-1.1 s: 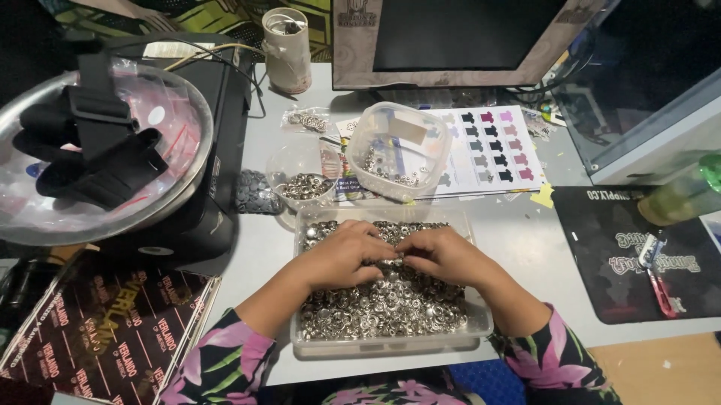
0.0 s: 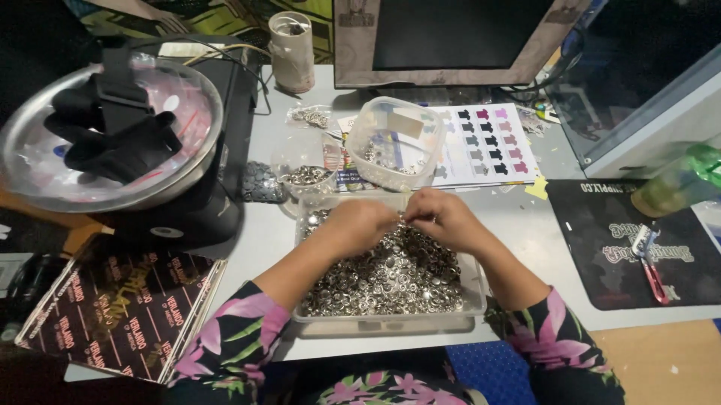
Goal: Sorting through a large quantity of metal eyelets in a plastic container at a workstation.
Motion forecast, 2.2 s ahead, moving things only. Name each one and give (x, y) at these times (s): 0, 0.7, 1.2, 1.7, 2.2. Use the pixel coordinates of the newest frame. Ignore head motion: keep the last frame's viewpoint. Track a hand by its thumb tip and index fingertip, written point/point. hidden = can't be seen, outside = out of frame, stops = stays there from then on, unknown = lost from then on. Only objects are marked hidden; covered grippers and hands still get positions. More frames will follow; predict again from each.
small silver metal eyelet: (401, 217) (331, 157) hidden hidden hidden
left hand: (388, 232)/(394, 226) (333, 163)/(334, 156) (298, 158)/(304, 151) (367, 206)/(374, 201) (365, 188)/(369, 183)
right hand: (412, 223)/(405, 219) (389, 208)/(380, 202) (385, 203)/(390, 205) (380, 200)/(388, 192) (375, 190)/(375, 190)

